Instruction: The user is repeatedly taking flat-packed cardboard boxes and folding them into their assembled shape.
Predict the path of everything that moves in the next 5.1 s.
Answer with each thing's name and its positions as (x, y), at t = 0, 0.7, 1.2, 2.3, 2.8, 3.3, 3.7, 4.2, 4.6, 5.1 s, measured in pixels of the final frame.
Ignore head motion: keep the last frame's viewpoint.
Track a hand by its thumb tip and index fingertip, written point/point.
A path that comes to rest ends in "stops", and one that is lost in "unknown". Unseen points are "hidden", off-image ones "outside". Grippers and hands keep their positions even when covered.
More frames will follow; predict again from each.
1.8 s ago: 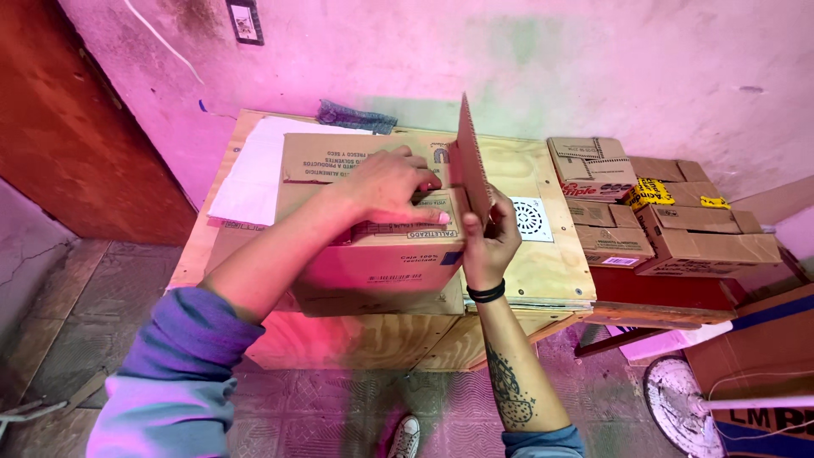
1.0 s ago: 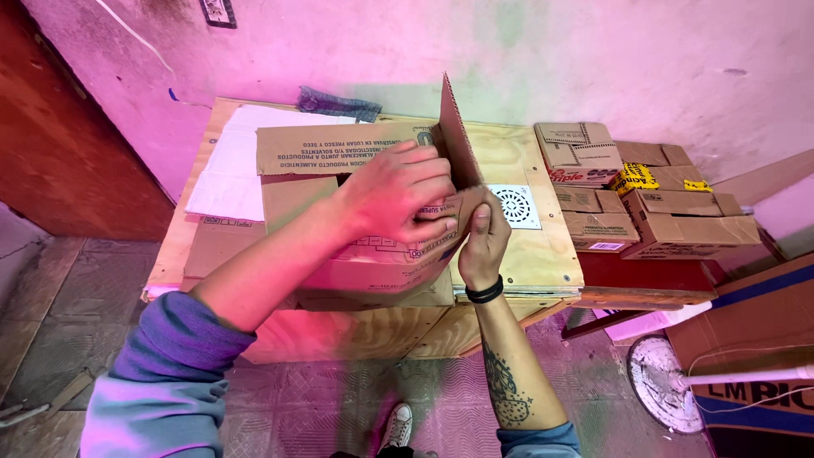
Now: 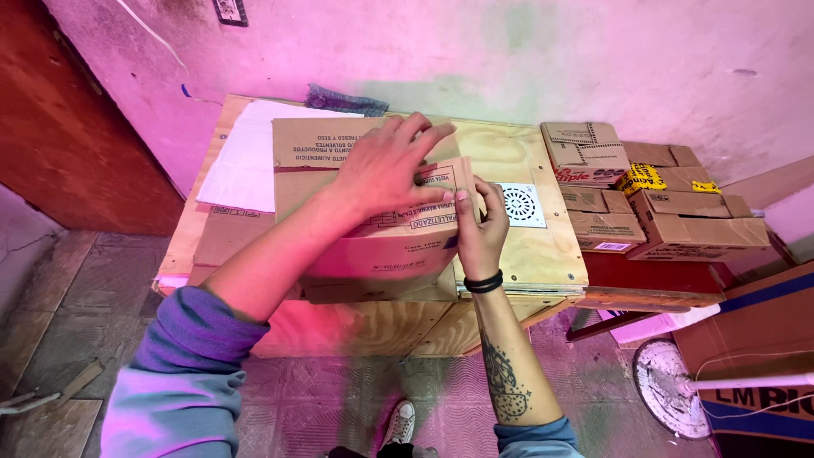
brown cardboard box with blue print: (369, 204) (378, 204) (382, 139) (367, 195) (381, 200) (381, 203) (382, 216) (375, 217) (365, 217) (366, 216)
left hand: (452, 194)/(447, 137) (298, 173)/(283, 163) (266, 192)/(249, 134) (248, 154)/(264, 130) (277, 130)/(296, 125) (318, 145)/(315, 112) (338, 186)/(311, 143) (419, 219)/(404, 200) (434, 234)/(414, 220) (436, 242)/(427, 220)
right hand: (463, 192)/(463, 184) (461, 189)/(482, 156) (479, 226)/(520, 171) (466, 237)/(483, 185) (453, 235)/(489, 213) (443, 226)/(469, 204) (455, 223)/(473, 209) (455, 230)/(468, 217) (454, 244)/(453, 224) (462, 237)/(454, 236)

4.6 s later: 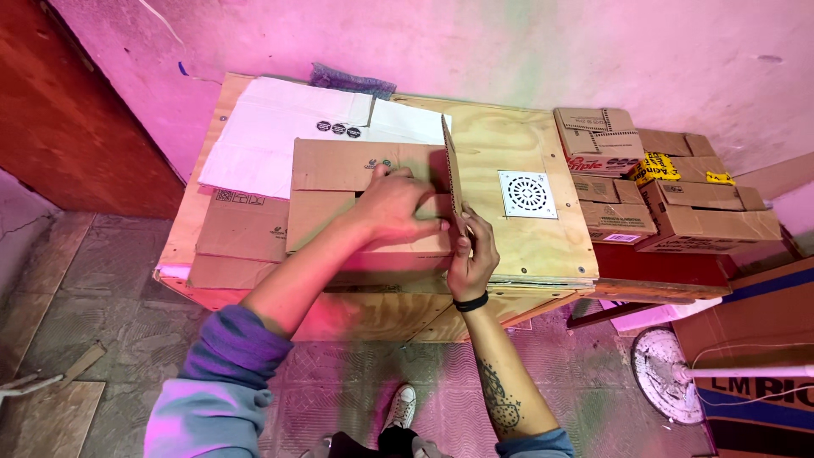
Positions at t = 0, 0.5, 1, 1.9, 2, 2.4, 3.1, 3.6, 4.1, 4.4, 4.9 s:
brown cardboard box with blue print: (373, 207) (374, 206) (370, 205) (377, 196) (378, 197) (375, 199) (536, 219) (718, 267) (708, 238) (660, 191) (639, 168)
left hand: (444, 226)/(423, 210) (448, 235)/(438, 212) (451, 237)/(438, 226) (373, 193)/(357, 150) (334, 191)/(302, 150) (299, 215)/(291, 192) (419, 255)/(422, 211) (607, 277)/(606, 248) (612, 257)/(605, 231) (583, 228)/(568, 202) (576, 208)/(561, 185)
right hand: (465, 238)/(464, 216) (474, 230)/(465, 228) (466, 224)/(457, 217) (444, 219)/(480, 186) (444, 214)/(471, 184) (449, 207)/(464, 199) (604, 295)/(610, 271) (746, 340)/(759, 327) (732, 293)/(742, 279) (688, 239)/(695, 226) (653, 211)/(659, 202)

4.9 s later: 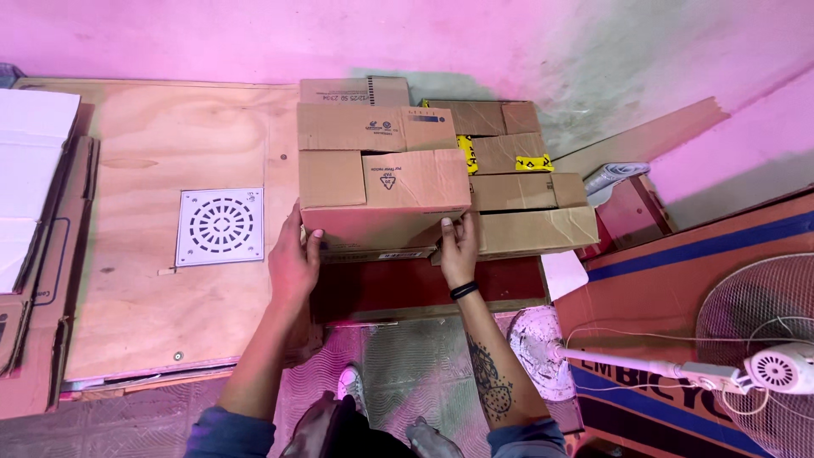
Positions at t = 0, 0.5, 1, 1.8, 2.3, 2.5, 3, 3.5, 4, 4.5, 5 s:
white cardboard box: (28, 181) (28, 181) (28, 181) (28, 181) (42, 163) (68, 168) (41, 157) (50, 120) (0, 169) (25, 206) (46, 219)
left hand: (318, 231)/(296, 201) (319, 222)/(298, 195) (271, 308)/(261, 275) outside outside outside outside outside outside outside outside
right hand: (443, 217)/(460, 200) (441, 217)/(460, 199) (380, 302)/(397, 273) (87, 349)/(79, 323) (22, 284)/(21, 247) (30, 280)/(51, 238) (61, 246)/(73, 226) (78, 198)/(70, 212) (31, 203)/(48, 146) (39, 258)/(89, 209) outside

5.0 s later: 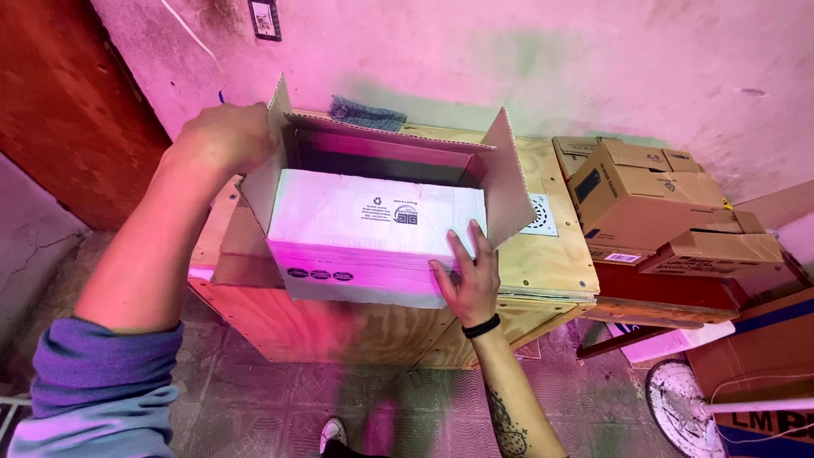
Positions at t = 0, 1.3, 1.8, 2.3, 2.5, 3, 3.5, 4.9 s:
white cardboard box: (382, 210) (391, 205) (391, 208) (388, 212) (386, 212) (382, 211) (372, 212) (362, 230)
left hand: (259, 141)/(254, 130) (312, 125)/(326, 96) (319, 149)/(299, 123) (327, 167)/(324, 161) (383, 191)/(394, 185) (457, 220)/(441, 201) (459, 234)/(449, 216) (284, 221)/(272, 214)
right hand: (434, 259)/(451, 232) (441, 258)/(457, 235) (449, 252)/(473, 234) (491, 240)/(499, 231) (491, 243)/(499, 227) (481, 246)/(493, 226) (451, 251)/(475, 227) (445, 238)/(465, 218)

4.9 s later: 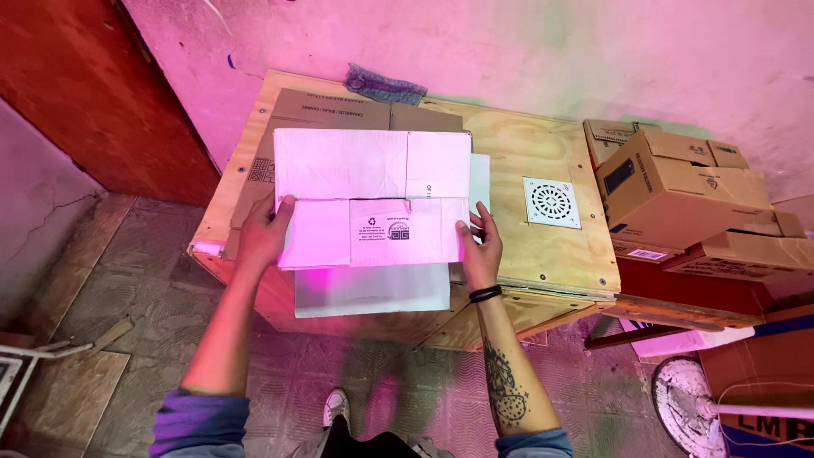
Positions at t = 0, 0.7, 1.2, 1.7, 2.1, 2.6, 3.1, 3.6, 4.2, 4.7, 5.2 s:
white cardboard box: (373, 210) (408, 112) (401, 196) (403, 200) (409, 199) (403, 197) (393, 199) (393, 203) (398, 204) (387, 213) (384, 213)
left hand: (291, 197)/(280, 189) (282, 199)/(264, 161) (292, 221)/(301, 209) (365, 163)/(366, 155) (390, 171)/(373, 146) (360, 163)/(367, 128) (280, 146)/(297, 109) (294, 114)/(317, 112) (340, 177)/(343, 123) (392, 222)/(384, 200) (461, 239)/(443, 221)
right hand: (459, 223)/(481, 203) (496, 216)/(507, 195) (495, 232)/(498, 217) (493, 272)/(497, 272) (474, 273)/(480, 267) (472, 269)/(482, 268) (468, 266)/(478, 261) (464, 267)/(468, 252) (464, 270)/(481, 251) (470, 268)/(500, 248) (462, 272)/(479, 249)

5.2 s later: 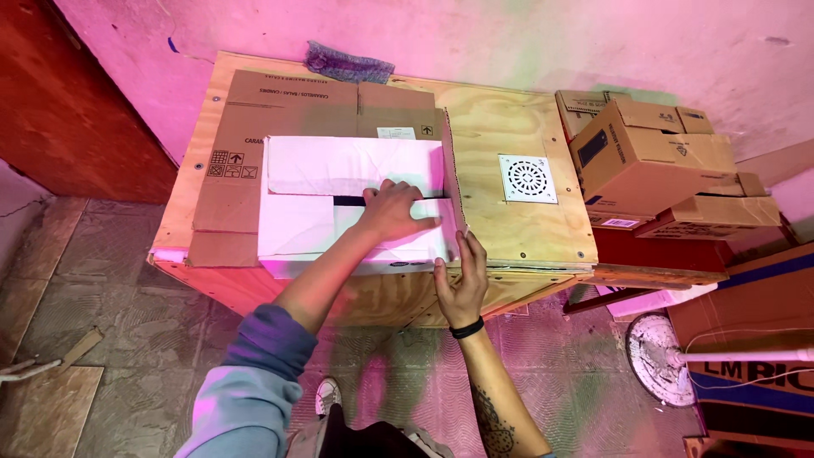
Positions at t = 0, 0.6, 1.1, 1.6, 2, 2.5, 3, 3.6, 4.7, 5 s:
white cardboard box: (356, 204) (352, 201) (352, 197) (347, 195) (344, 196) (431, 203) (628, 262) (764, 306) (763, 176) (736, 151)
left hand: (438, 224)/(418, 206) (432, 245)/(432, 219) (428, 233)/(429, 210) (313, 216)/(294, 183) (267, 231)/(243, 210) (348, 243)/(326, 213) (546, 284)/(532, 233) (679, 307)/(673, 257) (702, 200)/(682, 179) (681, 177)/(658, 161)
right hand: (441, 259)/(457, 234) (426, 252)/(440, 221) (420, 246)/(447, 222) (420, 224)/(446, 207) (431, 229)/(439, 207) (523, 259)/(529, 237) (694, 348)/(709, 340) outside outside (787, 191)/(795, 177)

